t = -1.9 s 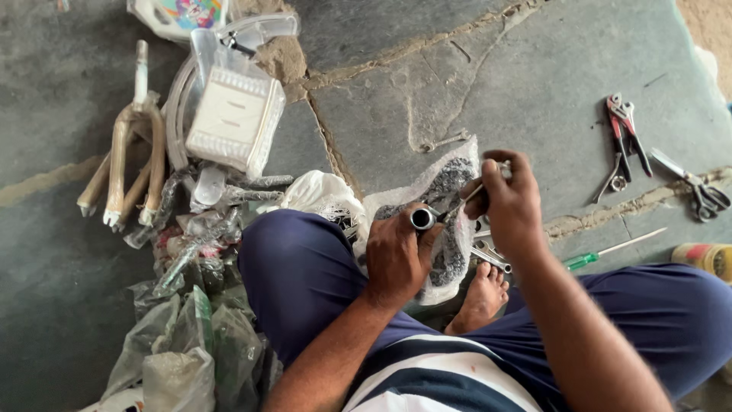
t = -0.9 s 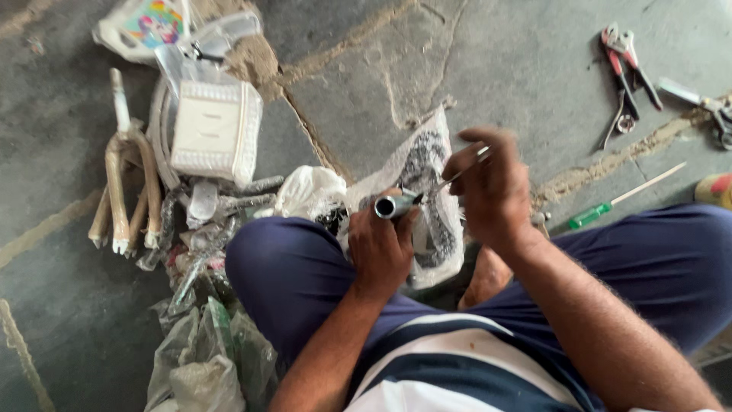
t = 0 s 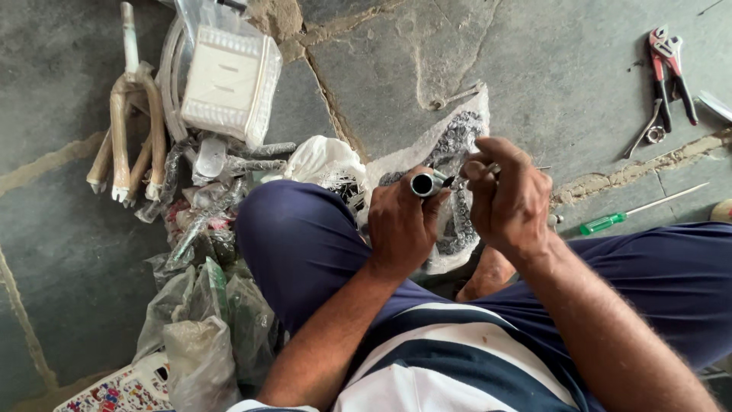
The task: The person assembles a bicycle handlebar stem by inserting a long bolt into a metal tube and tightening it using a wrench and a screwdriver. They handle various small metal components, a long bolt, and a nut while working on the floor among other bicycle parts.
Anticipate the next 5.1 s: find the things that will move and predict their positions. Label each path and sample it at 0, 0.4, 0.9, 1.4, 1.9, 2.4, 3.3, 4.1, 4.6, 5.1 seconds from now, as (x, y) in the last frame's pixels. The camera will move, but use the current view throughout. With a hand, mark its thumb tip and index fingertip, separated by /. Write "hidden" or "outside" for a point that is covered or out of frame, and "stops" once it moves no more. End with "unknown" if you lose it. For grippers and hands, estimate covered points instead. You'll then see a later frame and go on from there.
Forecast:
bubble-wrapped bicycle saddle with metal post and backrest: (444, 185) (444, 183) (443, 184) (448, 177) (445, 176) (446, 176) (449, 181) (449, 179) (446, 170) (451, 176)
small steel wrench: (478, 174) (477, 175) (481, 158) (491, 147) (493, 146) (480, 152) (475, 152) (476, 150) (482, 138) (497, 137)
right hand: (500, 147)/(499, 132) (492, 145)/(497, 130) (503, 122)/(501, 112) (516, 107)/(510, 101) (520, 108)/(520, 97) (495, 130)/(498, 115) (485, 124)/(487, 112) (489, 119)/(490, 106) (508, 102)/(502, 99) (516, 95)/(511, 87)

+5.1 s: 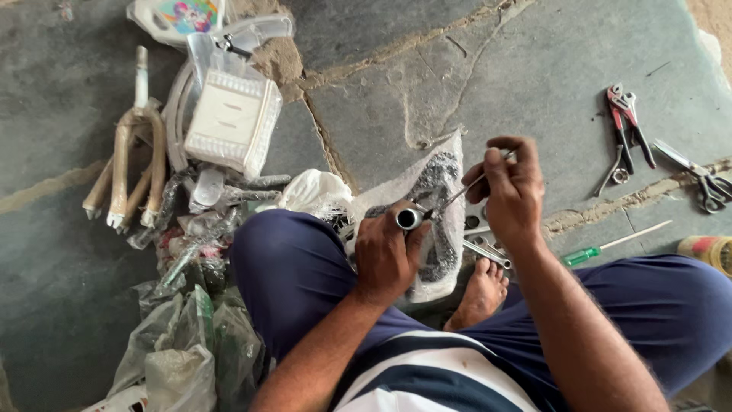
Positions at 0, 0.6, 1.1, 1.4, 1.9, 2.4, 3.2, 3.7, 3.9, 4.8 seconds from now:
bubble-wrapped bicycle saddle with metal post and backrest: (430, 220) (425, 222) (428, 219) (426, 218) (425, 226) (426, 214) (425, 212) (426, 216) (423, 221) (399, 209)
small steel wrench: (471, 184) (432, 204) (455, 191) (451, 199) (453, 207) (456, 179) (447, 180) (450, 185) (459, 194) (551, 190)
left hand: (428, 221)/(412, 204) (425, 221)/(411, 206) (428, 221)/(413, 206) (424, 224)/(411, 210) (424, 225)/(411, 208) (425, 224)/(410, 205) (424, 223)/(408, 203) (423, 228)/(405, 191) (417, 228)/(403, 188) (344, 197)/(353, 179)
right hand: (487, 149)/(482, 142) (451, 184)/(448, 171) (468, 167)/(465, 157) (465, 183)/(465, 167) (454, 185)/(459, 174) (472, 160)/(471, 155) (466, 158)/(461, 153) (461, 161)/(460, 153) (474, 166)/(477, 157) (553, 177)/(553, 162)

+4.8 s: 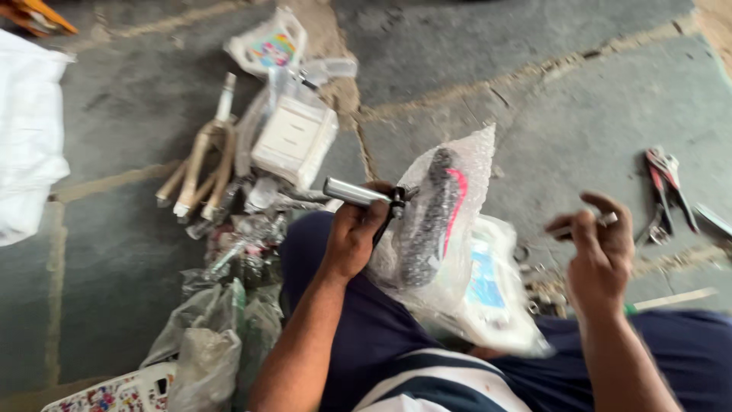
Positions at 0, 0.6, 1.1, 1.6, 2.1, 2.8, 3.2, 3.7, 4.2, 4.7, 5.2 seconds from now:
bubble-wrapped bicycle saddle with metal post and backrest: (432, 223) (371, 207) (328, 211) (335, 219) (346, 204) (351, 194) (351, 209) (375, 139) (429, 151) (432, 181) (439, 206)
small steel wrench: (581, 227) (556, 234) hidden hidden hidden hidden hidden hidden hidden hidden hidden
long steel ring wrench: (501, 257) (501, 257) (501, 257) (501, 257) (501, 257) (501, 257) (501, 257) (501, 257) (505, 225) (500, 236) (506, 205)
left hand: (385, 204)/(395, 193) (286, 172)/(311, 164) (271, 160)/(291, 148) (286, 190)/(297, 174) (315, 230)/(304, 213) (323, 225)/(292, 206) (318, 229)/(307, 198) (380, 159)/(336, 133) (418, 196)/(402, 183) (426, 205)/(391, 189) (431, 201)/(417, 163)
right hand: (583, 213)/(585, 201) (540, 234)/(521, 225) (511, 255)/(506, 251) (363, 155)/(352, 162) (374, 155)/(369, 156) (389, 157)/(387, 153) (391, 154)/(382, 159) (436, 297)/(445, 294) (489, 243)/(488, 240) (478, 248)/(474, 247) (531, 192)/(530, 188)

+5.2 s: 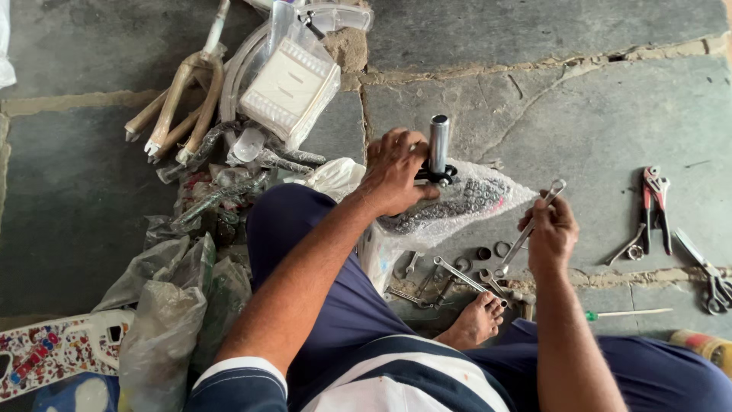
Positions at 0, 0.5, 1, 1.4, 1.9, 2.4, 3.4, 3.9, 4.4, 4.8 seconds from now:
bubble-wrapped bicycle saddle with metal post and backrest: (444, 204) (445, 219) (446, 241) (454, 241) (451, 243) (453, 250) (448, 256) (439, 246) (444, 256) (452, 251)
long steel ring wrench: (530, 227) (544, 221) (540, 188) (543, 228) (530, 199) (524, 192) (562, 202) (542, 194) (517, 191) (565, 220)
left hand: (435, 197)/(428, 152) (445, 222)/(439, 196) (453, 239)/(463, 204) (460, 239)/(473, 208) (461, 243)/(470, 212) (465, 246)/(462, 218) (456, 248)/(470, 223) (449, 238)/(460, 211) (456, 241)/(468, 216) (457, 245)/(472, 219)
right hand: (541, 204)/(540, 198) (545, 232)/(538, 219) (489, 231)/(491, 230) (518, 238)/(517, 232) (525, 185)/(538, 189) (494, 215)/(485, 199) (493, 244)/(516, 238) (484, 239)/(510, 230) (504, 225)/(500, 217) (503, 256)/(520, 245)

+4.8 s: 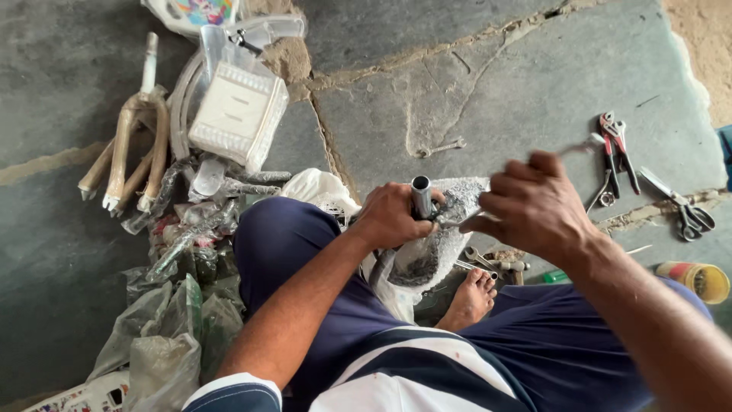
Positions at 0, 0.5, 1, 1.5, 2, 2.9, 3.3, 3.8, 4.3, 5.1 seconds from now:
long steel ring wrench: (526, 177) (523, 183) (501, 209) (522, 190) (500, 173) (501, 218) (479, 190) (450, 206) (511, 164) (480, 157)
left hand: (432, 224)/(440, 196) (431, 217)/(437, 188) (434, 224)/(430, 204) (433, 227)/(431, 207) (433, 223)/(424, 205) (434, 225)/(428, 210) (429, 230)/(416, 220) (425, 226)/(409, 219) (424, 222)/(417, 209) (428, 221)/(415, 209)
right hand: (477, 225)/(490, 211) (470, 223)/(490, 208) (453, 227)/(476, 211) (460, 225)/(475, 214) (485, 216)/(497, 209) (460, 235)/(480, 223) (463, 209)/(472, 211) (457, 215)/(475, 219) (477, 218)/(476, 202) (459, 206)/(459, 195)

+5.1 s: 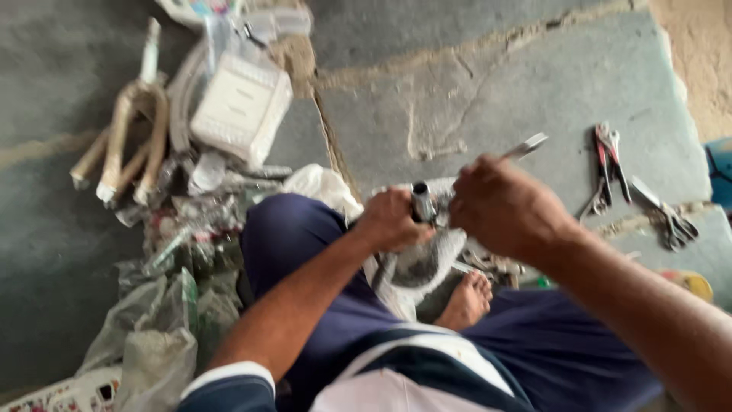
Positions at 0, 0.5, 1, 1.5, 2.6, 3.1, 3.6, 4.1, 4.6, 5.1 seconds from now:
bubble-wrapped bicycle saddle with metal post and backrest: (426, 240) (433, 239) (432, 239) (426, 248) (431, 248) (427, 250) (432, 249) (430, 253) (422, 255) (199, 180)
long steel ring wrench: (492, 172) (501, 223) (525, 184) (488, 184) (501, 227) (503, 194) (521, 199) (496, 221) (513, 202) (498, 156)
left hand: (437, 231)/(424, 219) (433, 232)/(424, 224) (434, 233)/(427, 217) (438, 232)/(432, 214) (434, 233)/(436, 210) (438, 237)/(427, 224) (433, 243)/(433, 218) (436, 245)/(440, 222) (427, 247)/(424, 229) (188, 214)/(141, 170)
right hand: (469, 219)/(470, 208) (464, 240)/(480, 224) (475, 220)/(492, 216) (485, 214)/(480, 213) (463, 237)/(481, 228) (481, 210)/(493, 223) (468, 242)/(488, 232) (468, 231)/(488, 244) (453, 238)/(489, 233) (499, 167)/(496, 177)

